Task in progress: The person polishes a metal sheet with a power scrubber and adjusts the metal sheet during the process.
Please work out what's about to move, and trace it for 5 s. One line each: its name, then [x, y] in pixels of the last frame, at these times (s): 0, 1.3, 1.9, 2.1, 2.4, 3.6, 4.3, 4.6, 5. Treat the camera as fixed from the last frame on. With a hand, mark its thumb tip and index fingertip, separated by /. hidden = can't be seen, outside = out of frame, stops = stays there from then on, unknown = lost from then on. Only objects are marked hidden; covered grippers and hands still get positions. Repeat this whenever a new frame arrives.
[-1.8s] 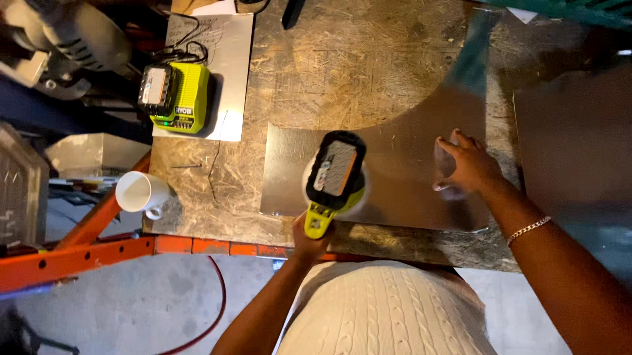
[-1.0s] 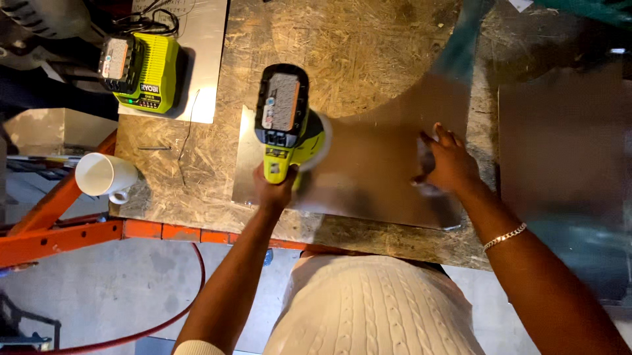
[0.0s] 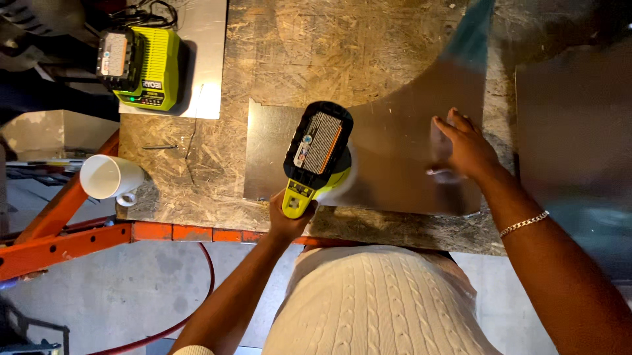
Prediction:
yellow-green cordless power scrubber: [317, 161] [335, 163] [257, 158] [239, 167] [246, 181] [284, 181] [340, 173] [321, 143] [302, 178]
left hand: [316, 201]/[305, 207] [333, 207]/[324, 209] [268, 197]/[260, 201] [257, 210]/[246, 212] [261, 221]/[251, 227] [291, 224]/[281, 230] [332, 218]/[322, 217] [321, 190]/[309, 194] [302, 219]/[290, 223]
right hand: [427, 178]/[436, 119] [452, 198]/[449, 149] [446, 198]/[446, 147] [447, 199]/[448, 149] [445, 196]/[447, 149] [446, 196]/[447, 148] [451, 195]/[449, 150] [447, 191]/[445, 149] [446, 193]/[446, 148]

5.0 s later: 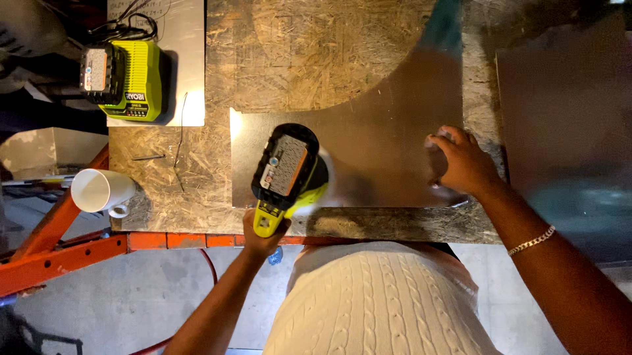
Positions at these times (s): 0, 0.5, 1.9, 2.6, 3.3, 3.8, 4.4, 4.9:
yellow-green cordless power scrubber: [287, 179] [338, 173] [298, 154] [352, 174] [351, 102] [294, 124] [315, 172] [272, 175]
left hand: [290, 220]/[278, 225] [329, 220]/[319, 218] [302, 199]/[290, 205] [337, 218]/[333, 216] [343, 152]/[333, 152] [298, 171]/[286, 177] [303, 216]/[291, 215] [278, 218]/[270, 221]

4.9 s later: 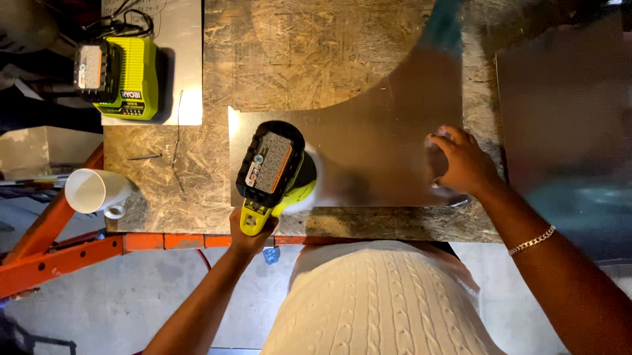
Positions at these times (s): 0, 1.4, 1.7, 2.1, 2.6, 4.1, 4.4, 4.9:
yellow-green cordless power scrubber: [274, 177] [381, 92] [372, 115] [390, 188] [378, 128] [376, 140] [369, 104] [359, 149]
left hand: [279, 219]/[271, 223] [368, 145]/[360, 144] [357, 168]/[348, 169] [371, 234]/[370, 226] [360, 178]/[352, 177] [359, 189]/[349, 190] [353, 156]/[344, 159] [346, 198]/[337, 199]
right hand: [434, 186]/[431, 140] [433, 188]/[432, 141] [427, 183]/[425, 147] [432, 176]/[428, 139] [422, 185]/[420, 137] [427, 184]/[424, 139] [433, 183]/[430, 136] [434, 179]/[421, 153]

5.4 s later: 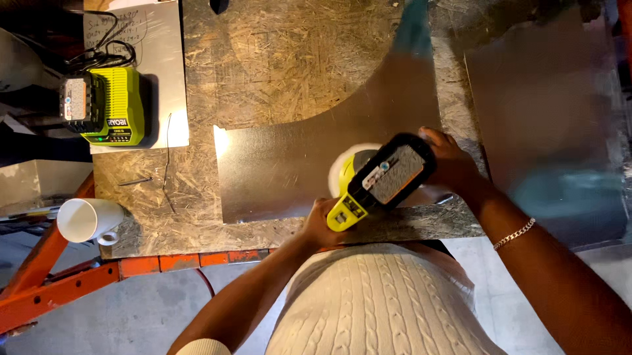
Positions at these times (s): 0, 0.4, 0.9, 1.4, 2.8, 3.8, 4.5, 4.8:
yellow-green cordless power scrubber: [380, 180] [352, 130] [317, 138] [365, 186] [384, 107] [379, 146] [420, 74] [423, 83]
left hand: [355, 228]/[350, 220] [339, 178]/[335, 178] [317, 186]/[304, 194] [348, 234]/[341, 228] [389, 171]/[382, 168] [258, 160]/[242, 146] stops
right hand: [414, 182]/[415, 144] [416, 188]/[410, 140] [411, 184]/[404, 139] [419, 187]/[411, 142] [363, 152]/[371, 145] [388, 185]/[392, 188] [417, 107]/[418, 132] [423, 117]/[427, 138]

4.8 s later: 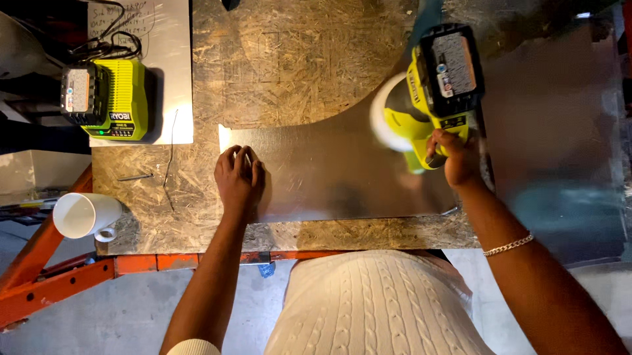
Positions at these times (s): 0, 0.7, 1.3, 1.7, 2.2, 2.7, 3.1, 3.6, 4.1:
yellow-green cordless power scrubber: [434, 95] [394, 113] [391, 93] [383, 131] [439, 86] [421, 87] [388, 111] [376, 152] [412, 146]
right hand: [433, 129]/[435, 149] [380, 159]/[391, 156] [385, 142]/[391, 140] [385, 179]/[390, 171] [421, 137]/[432, 137] [405, 135]/[414, 136] [379, 162]/[388, 157] [383, 198]/[385, 185] [410, 193]/[416, 186]

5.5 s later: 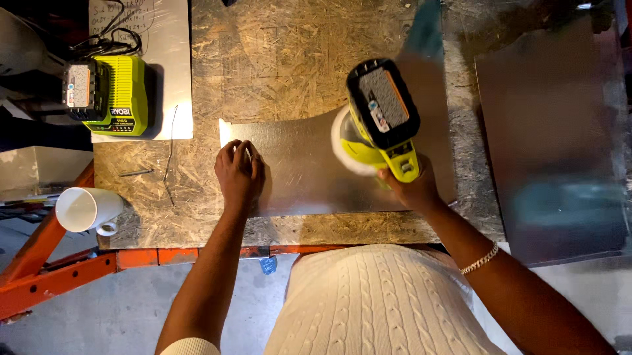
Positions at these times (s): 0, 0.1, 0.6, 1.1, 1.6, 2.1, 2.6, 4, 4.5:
yellow-green cordless power scrubber: [378, 120] [380, 129] [404, 138] [385, 130] [388, 164] [386, 152] [386, 195] [418, 186] [453, 177]
right hand: [380, 170]/[385, 164] [381, 180]/[387, 173] [400, 185]/[406, 189] [381, 184]/[388, 186] [398, 211]/[403, 206] [379, 205]/[389, 200] [401, 240]/[409, 235] [423, 234]/[428, 231] [447, 227]/[455, 219]

